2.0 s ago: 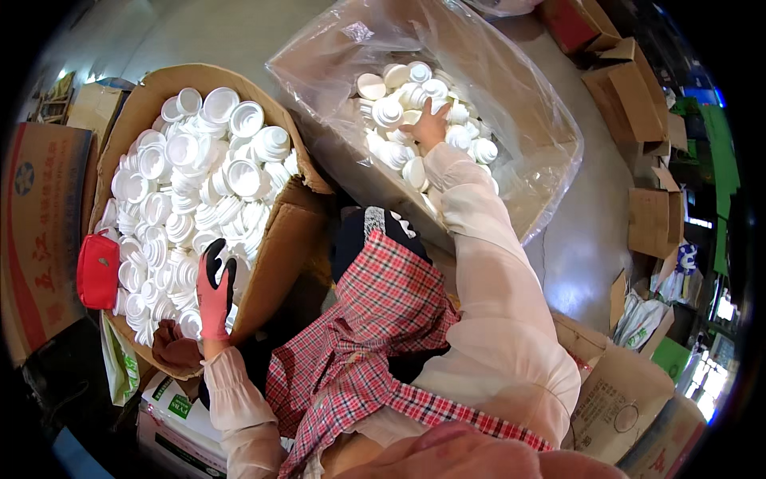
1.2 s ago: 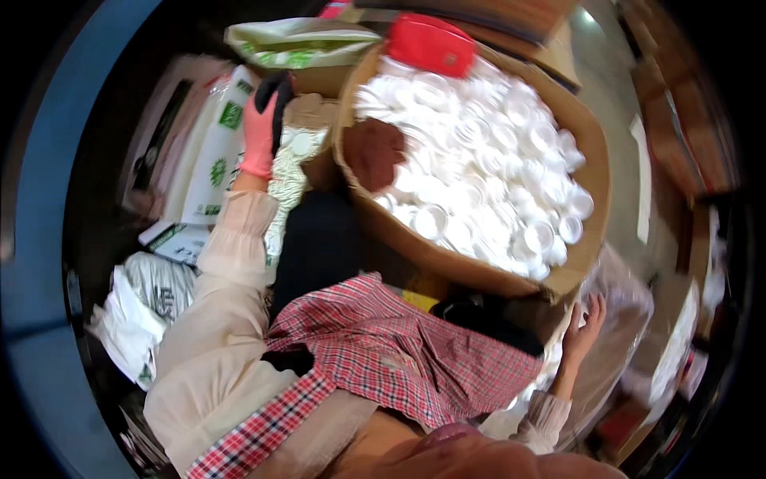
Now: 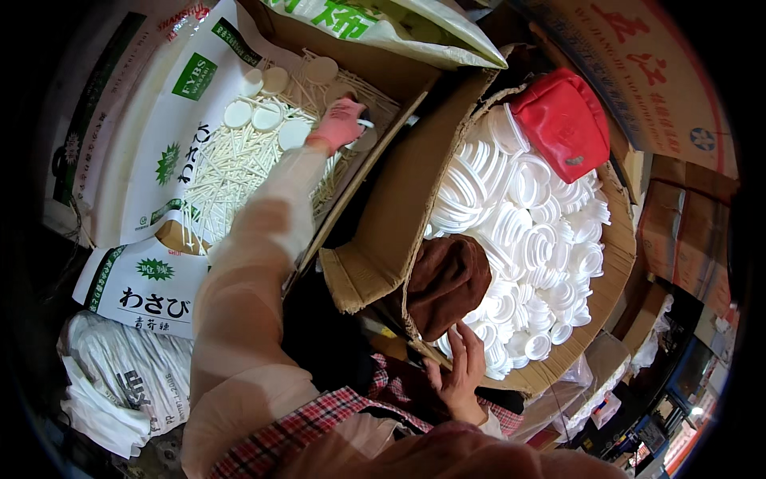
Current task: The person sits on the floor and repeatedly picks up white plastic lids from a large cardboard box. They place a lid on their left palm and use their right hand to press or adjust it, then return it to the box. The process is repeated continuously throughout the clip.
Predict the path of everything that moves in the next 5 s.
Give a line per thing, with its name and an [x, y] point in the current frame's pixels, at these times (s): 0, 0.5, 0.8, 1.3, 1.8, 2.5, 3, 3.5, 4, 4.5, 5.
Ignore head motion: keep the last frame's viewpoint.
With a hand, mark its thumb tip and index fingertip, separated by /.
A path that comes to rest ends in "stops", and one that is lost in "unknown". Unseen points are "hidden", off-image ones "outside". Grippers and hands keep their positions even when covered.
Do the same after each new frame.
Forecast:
cream plastic lid: [341, 93] [568, 290] hidden hidden hidden hidden hidden hidden hidden hidden hidden
cream plastic lid: [361, 134] [508, 322] stops
cream plastic lid: [321, 69] [315, 79] [312, 84] [503, 113] hidden hidden hidden hidden hidden hidden hidden
cream plastic lid: [367, 115] [367, 115] [367, 115] [498, 232] hidden hidden hidden hidden hidden hidden hidden
cream plastic lid: [294, 134] [294, 134] [294, 134] [294, 134] [298, 137] [300, 153] [411, 193] hidden hidden hidden hidden
cream plastic lid: [267, 115] [267, 115] [267, 115] [267, 115] [267, 115] [258, 140] [326, 136] hidden hidden hidden hidden
cream plastic lid: [238, 114] [238, 114] [238, 114] [238, 114] [238, 114] [238, 114] [238, 114] [240, 112] [356, 106] hidden hidden
cream plastic lid: hidden hidden hidden [216, 114] [216, 114] [216, 114] [216, 114] [224, 110] [340, 138] hidden hidden
cream plastic lid: hidden hidden [252, 80] [252, 80] [252, 80] [252, 80] [252, 80] [252, 80] [252, 80] [249, 82] [289, 89]
left hand: [357, 121]/[359, 110] [359, 65]/[339, 38] [325, 92]/[322, 82] [446, 191]/[460, 124] [299, 142]/[285, 117] [296, 163]/[280, 140] [385, 232]/[377, 197] [250, 122]/[236, 101] [295, 129]/[291, 96] [247, 81]/[247, 64] [281, 93]/[272, 76]
right hand: [426, 357]/[451, 329] [428, 354]/[446, 332] [426, 358]/[445, 335] [428, 355]/[445, 335] [431, 358]/[446, 338] [430, 354]/[446, 336] [430, 352]/[445, 335] [431, 357]/[445, 338] [432, 354]/[445, 338] [431, 361]/[446, 343] [431, 364]/[446, 347]

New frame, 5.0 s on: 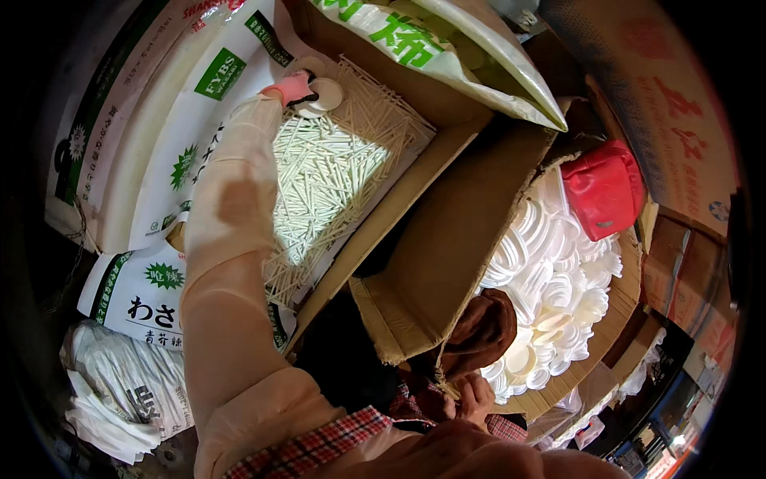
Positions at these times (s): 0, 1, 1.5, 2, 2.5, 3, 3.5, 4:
brown cloth: [480, 332] [480, 332] [472, 329] [558, 415] [537, 421] [543, 407] [520, 412] [559, 418]
cream plastic lid: [323, 93] [309, 90] [594, 352] [568, 435] [565, 417] [554, 432] hidden hidden
left hand: [314, 97]/[305, 77] [312, 90]/[307, 74] [579, 289]/[578, 263] [552, 385]/[577, 380] [580, 353]/[579, 374] [549, 395]/[568, 390] [554, 302]/[555, 269] [558, 390]/[573, 363]
right hand: [443, 394]/[458, 379] [435, 393]/[455, 376] [444, 349]/[491, 327] [563, 410]/[579, 409] [510, 411]/[536, 418] [526, 401]/[554, 396] [515, 407]/[529, 393] [550, 414]/[571, 402]

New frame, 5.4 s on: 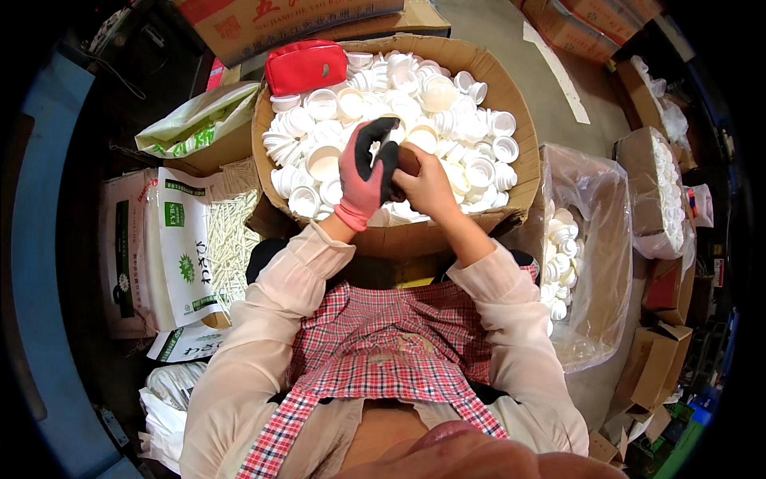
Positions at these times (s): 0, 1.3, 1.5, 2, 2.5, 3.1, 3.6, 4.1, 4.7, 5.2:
brown cloth: [405, 168] [392, 165] [405, 153] [446, 190] [457, 172] [417, 158] [399, 210] [436, 168] [403, 177] [411, 180]
cream plastic lid: hidden hidden hidden hidden [414, 137] [395, 149] hidden hidden hidden hidden
cream plastic lid: hidden hidden hidden hidden hidden hidden hidden [390, 130] [385, 130] [380, 148]
left hand: [384, 147]/[388, 122] [372, 130]/[406, 137] [401, 155]/[394, 126] [402, 159]/[392, 142] [419, 152]/[422, 128] [402, 144]/[407, 126] [345, 110]/[338, 92] [394, 129]/[384, 117] [386, 127]/[391, 106] [387, 144]/[391, 121]
right hand: [395, 179]/[391, 162] [393, 171]/[385, 147] [406, 155]/[415, 129] [446, 186]/[446, 167] [453, 167]/[461, 147] [410, 165]/[406, 147] [397, 205]/[397, 185] [436, 172]/[440, 149] [409, 160]/[409, 149] [409, 190]/[404, 187]

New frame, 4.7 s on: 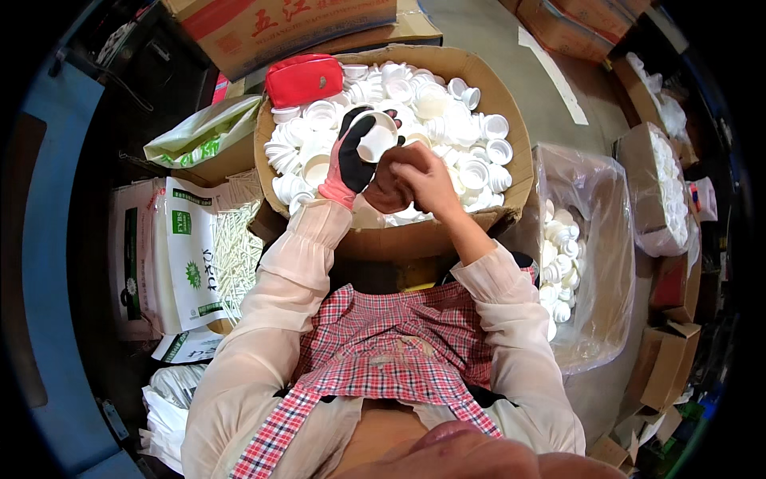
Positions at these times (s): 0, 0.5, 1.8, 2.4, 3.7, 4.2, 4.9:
brown cloth: [394, 180] [408, 178] [391, 162] [442, 198] [396, 187] [446, 196] [366, 166]
cream plastic lid: [375, 135] [372, 153] [383, 153] hidden hidden hidden hidden
cream plastic lid: hidden hidden hidden [407, 147] [378, 145] hidden hidden
left hand: [375, 132]/[380, 112] [379, 149]/[382, 127] [367, 126]/[406, 135] [415, 153]/[409, 149] [371, 135]/[386, 126] [357, 128]/[354, 121] [363, 123]/[390, 118]
right hand: [398, 163]/[398, 152] [401, 192]/[396, 189] [388, 164]/[381, 148] [437, 196]/[432, 192] [395, 183]/[397, 162] [444, 194]/[442, 185] [392, 165]/[402, 133]

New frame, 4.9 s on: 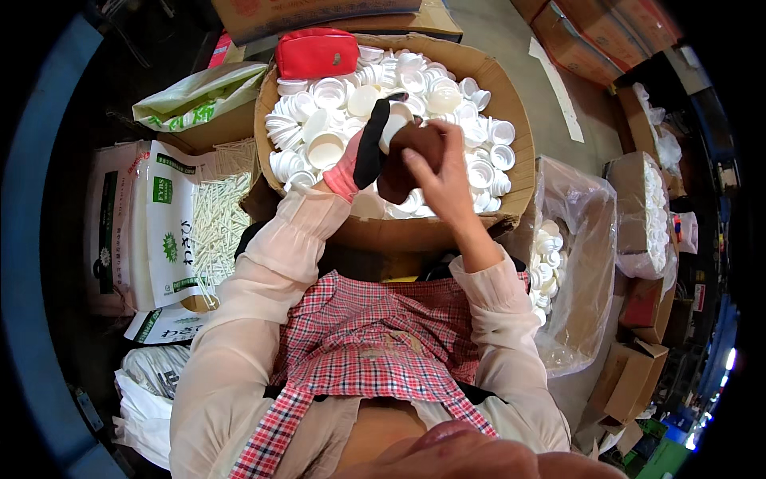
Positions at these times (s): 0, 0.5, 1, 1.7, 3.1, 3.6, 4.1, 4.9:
brown cloth: [409, 159] [418, 148] [440, 123] [390, 160] [413, 182] [416, 200] stops
cream plastic lid: [396, 125] [402, 147] hidden hidden hidden hidden hidden hidden
cream plastic lid: hidden hidden hidden [390, 133] [361, 119] [352, 113] [384, 136] [405, 144]
white threaded plastic cap: hidden hidden hidden hidden hidden [490, 147] [442, 146] [423, 152]
left hand: [383, 109]/[408, 108] [397, 134]/[417, 139] [365, 112]/[356, 98] [386, 133]/[385, 109] [320, 89]/[372, 90] [306, 83]/[377, 84] [348, 96]/[413, 106] [421, 161]/[415, 116]
right hand: [409, 157]/[425, 126] [418, 156]/[420, 130] [438, 110]/[442, 87] [395, 160]/[406, 117] [408, 196]/[408, 163] [474, 153]/[480, 146] [451, 160]/[453, 130] [418, 180]/[433, 131]

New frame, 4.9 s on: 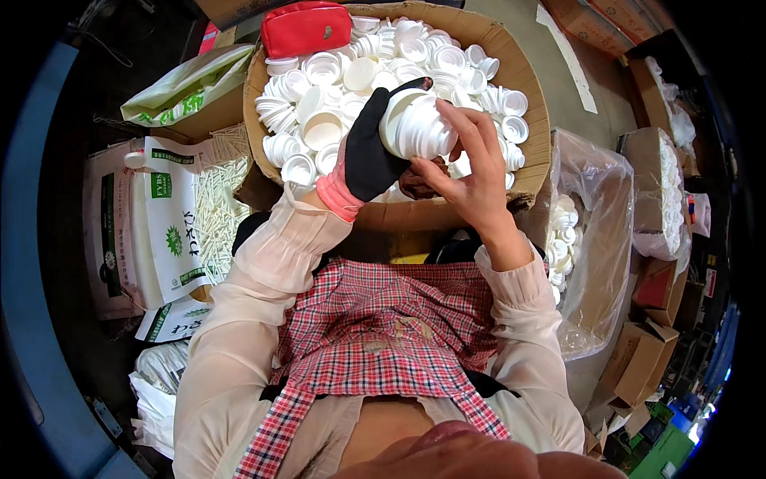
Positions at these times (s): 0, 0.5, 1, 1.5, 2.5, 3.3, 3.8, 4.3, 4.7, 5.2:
cream plastic lid: [407, 121] [408, 122] [412, 122] [449, 138] [562, 233] hidden hidden hidden hidden hidden
white threaded plastic cap: [427, 129] [423, 129] [420, 128] [431, 136] [562, 233] hidden hidden hidden hidden hidden
cream plastic lid: hidden hidden hidden hidden [355, 140] [366, 99] [370, 106] [394, 113] [374, 102] [400, 115]
white threaded plastic cap: hidden hidden hidden hidden hidden [436, 129] [433, 135] [416, 164] [470, 122] [419, 122]
left hand: [425, 140]/[417, 89] [425, 149]/[422, 90] [431, 144]/[429, 92] [452, 161]/[445, 104] [362, 158]/[370, 124] [387, 122]/[368, 69] [342, 83]/[381, 83] [354, 77]/[408, 73] [325, 66]/[399, 57] [415, 120]/[408, 79]
right hand: [423, 162]/[438, 106] [427, 164]/[428, 112] [426, 168]/[428, 113] [493, 99]/[441, 114] [550, 231]/[557, 232] [454, 126]/[443, 118] [436, 164]/[430, 114] [439, 187]/[410, 152] [472, 172]/[491, 96] [411, 157]/[435, 98]

